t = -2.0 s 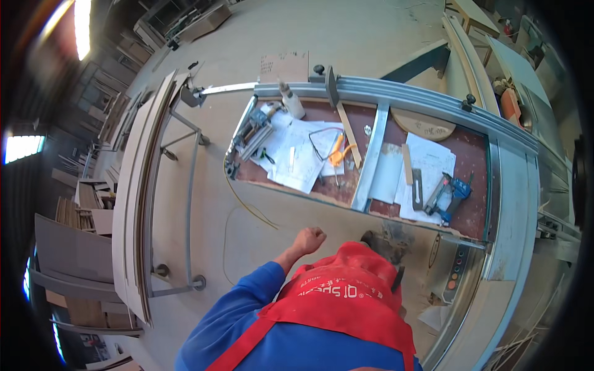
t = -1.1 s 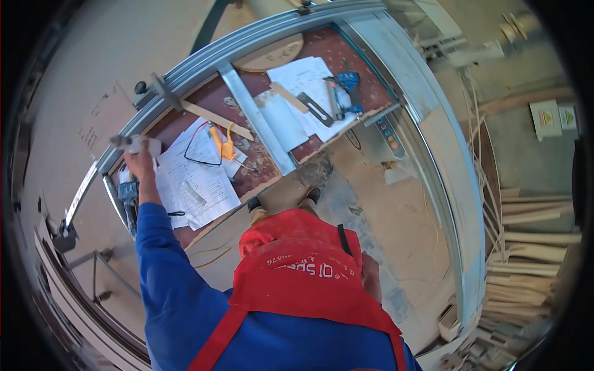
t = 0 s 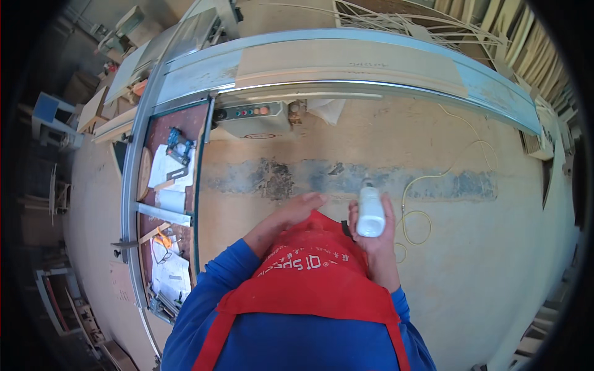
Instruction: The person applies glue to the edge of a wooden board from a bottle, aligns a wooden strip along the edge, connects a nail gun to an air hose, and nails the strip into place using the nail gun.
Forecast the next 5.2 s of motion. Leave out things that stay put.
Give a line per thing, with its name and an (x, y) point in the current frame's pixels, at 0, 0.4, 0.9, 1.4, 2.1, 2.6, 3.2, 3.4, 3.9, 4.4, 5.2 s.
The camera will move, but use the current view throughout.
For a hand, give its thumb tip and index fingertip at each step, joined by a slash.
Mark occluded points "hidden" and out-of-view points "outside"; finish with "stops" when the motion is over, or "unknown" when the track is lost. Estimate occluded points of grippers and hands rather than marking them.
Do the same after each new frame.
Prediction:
white glue bottle: (370, 210) (405, 213) (419, 179) (456, 143) (424, 136) (424, 111) (426, 119) (435, 145) (440, 167) (453, 125) (278, 74)
wooden board with handwriting: (348, 65) (348, 65) (348, 65) (348, 65) (348, 65) (348, 65) (363, 79) (363, 84) (361, 90) (347, 88) (347, 88)
left hand: (322, 199)/(324, 200) (297, 168)/(305, 176) (289, 127)/(293, 131) (318, 85)/(316, 81) (327, 64)/(323, 59) (320, 66)/(315, 63) (331, 87)/(338, 95) (328, 87)/(335, 94) (328, 89)/(333, 96) (317, 98)/(319, 101) (257, 89)/(253, 94)
right hand: (385, 194)/(359, 193) (411, 203)/(399, 201) (439, 188)/(421, 175) (474, 150)/(456, 134) (433, 139)/(422, 132) (430, 115)/(421, 108) (437, 122)/(426, 118) (441, 146)/(430, 141) (451, 171)/(440, 165) (464, 120)/(454, 120) (285, 63)/(276, 84)

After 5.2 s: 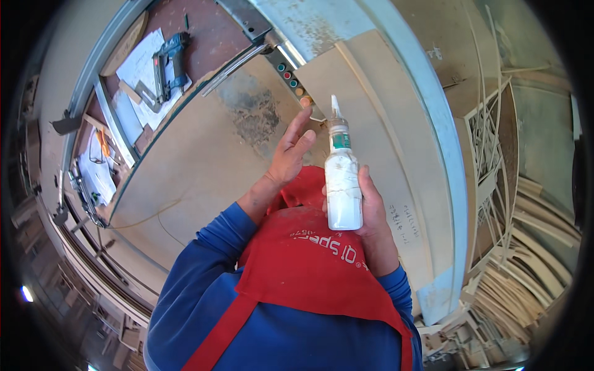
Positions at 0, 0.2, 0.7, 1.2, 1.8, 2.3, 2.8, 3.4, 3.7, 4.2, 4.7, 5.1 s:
white glue bottle: (343, 178) (326, 159) (325, 144) (324, 143) (318, 142) (321, 150) (333, 170) (363, 222) (374, 242) (388, 267) (400, 289) (404, 302)
left hand: (310, 131)/(306, 109) (304, 120)/(295, 93) (303, 110)/(296, 86) (305, 108)/(299, 86) (300, 106)/(298, 82) (302, 115)/(301, 89) (317, 135)/(314, 107) (352, 192)/(350, 160) (364, 216)/(364, 187) (384, 246)/(384, 222) (396, 271)/(398, 251) (403, 290)/(404, 273)
right hand: (371, 164)/(330, 169) (353, 142)/(313, 152) (348, 129)/(304, 133) (347, 128)/(303, 131) (341, 127)/(301, 136) (344, 133)/(304, 145) (353, 155)/(319, 163) (380, 207)/(354, 216) (389, 228)/(368, 233) (399, 258)/(383, 262) (409, 281)/(396, 285) (412, 294)/(400, 299)

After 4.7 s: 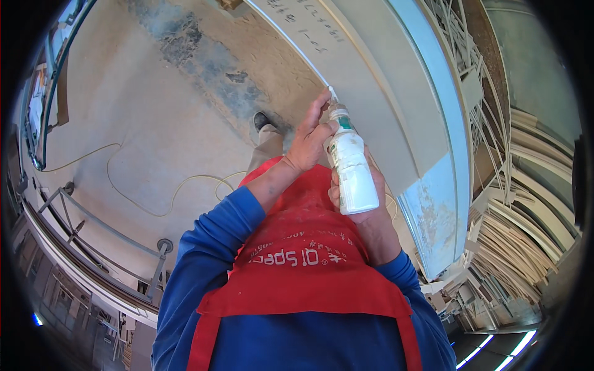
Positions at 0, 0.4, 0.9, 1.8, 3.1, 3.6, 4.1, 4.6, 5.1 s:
white glue bottle: (351, 163) (379, 214) (394, 238) (464, 232) hidden hidden hidden hidden hidden
yellow air hose: (158, 214) (158, 214) (158, 214) (158, 214) (158, 214) (158, 214) (158, 214) (73, 227) (72, 228)
left hand: (333, 125)/(328, 93) (369, 186)/(364, 154) (385, 215)/(383, 187) (383, 233)/(386, 217) outside unknown
right hand: (368, 147)/(337, 151) (392, 199)/(370, 206) (405, 226)/(389, 229) (456, 234)/(466, 222) (335, 163)/(338, 172) (245, 52)/(251, 55) (124, 52)/(129, 51) (105, 68)/(110, 64) (93, 75)/(99, 72)

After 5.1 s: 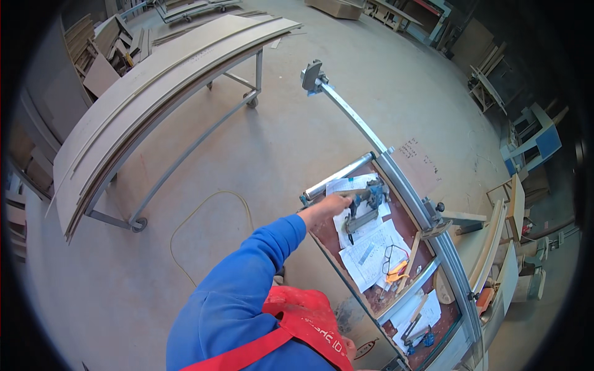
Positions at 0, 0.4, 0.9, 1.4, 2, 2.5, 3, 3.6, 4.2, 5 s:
bright blue nail gun: (420, 339) (420, 339) (420, 339) (420, 339) (420, 339) (420, 339) (420, 339) (417, 339) (439, 335) outside
worn grey-blue nail gun: (365, 203) (375, 239) (395, 298) (392, 298) (363, 282) (359, 242) (362, 234) stops
yellow air hose: (197, 209) (200, 226) (175, 304) (243, 274) (227, 262) (208, 237) (267, 246) (267, 274) (191, 352) outside
left hand: (352, 199)/(346, 208) (363, 242)/(355, 246) (374, 311)/(368, 301) (350, 318)/(343, 313) (292, 305)/(288, 304) (256, 314)/(259, 308) (253, 299)/(255, 292) (316, 316)/(312, 308) (301, 349)/(297, 343) outside
right hand: (340, 338)/(340, 336) (394, 283)/(385, 278) (408, 276)/(398, 280) (405, 285)/(397, 286) (354, 287)/(354, 283) (352, 237)/(363, 239) (373, 247)/(377, 245) (414, 339)/(413, 342) (440, 332)/(445, 329) outside

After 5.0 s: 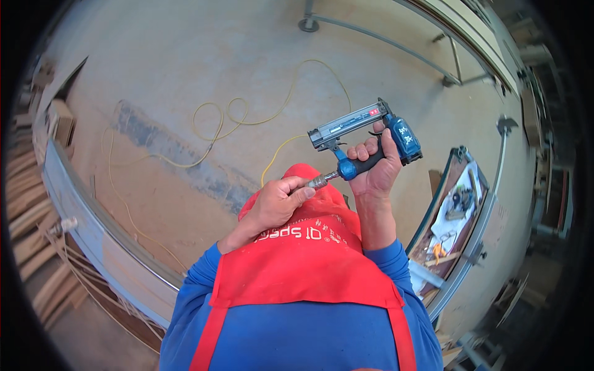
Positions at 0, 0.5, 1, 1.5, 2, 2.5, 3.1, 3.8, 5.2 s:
long thin wooden strip: hidden hidden (191, 315) (191, 315) (177, 303) (175, 294) (183, 304) (178, 311) (76, 255)
bright blue nail gun: (369, 139) (362, 111) (306, 130) (250, 128) (96, 179) (89, 237) stops
yellow air hose: (251, 123) (244, 112) (216, 140) (206, 152) (158, 193) (119, 190) (120, 205) (111, 188) (111, 188)
left hand: (312, 190)/(313, 189) (329, 185)/(318, 176) (302, 183)/(289, 180) (191, 280)/(190, 281) (186, 303)/(186, 307) (189, 305)/(189, 308) (184, 303)/(184, 305) (174, 306)/(177, 306) (102, 293)/(105, 291)
right hand: (389, 131)/(378, 124) (369, 105)/(356, 104) (311, 100)/(298, 107) (255, 111)/(253, 117) (103, 172)/(98, 160) (93, 233)/(88, 236) (98, 230)/(97, 228) (104, 230)/(104, 229) (56, 194)/(57, 198)

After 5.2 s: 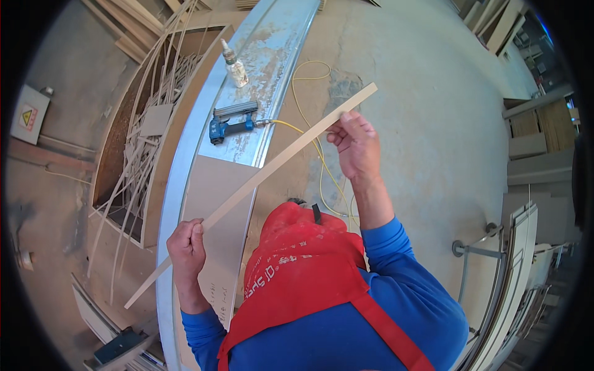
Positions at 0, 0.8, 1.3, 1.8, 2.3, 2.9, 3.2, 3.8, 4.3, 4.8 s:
long thin wooden strip: (255, 181) (228, 208) (233, 214) (228, 252) (220, 267) (227, 271) (228, 272) (227, 273) stops
left hand: (198, 224)/(200, 222) (220, 213)/(220, 207) (231, 226)/(231, 206) (226, 279)/(223, 269) (227, 294)/(222, 285) (235, 291)/(228, 287) stops
right hand: (346, 115)/(337, 114) (385, 112)/(382, 110) (387, 112)/(387, 105) (312, 145)/(309, 142) (263, 149)/(261, 149) (259, 158)/(263, 159) (259, 162)/(263, 163) (260, 163)/(264, 165) stops

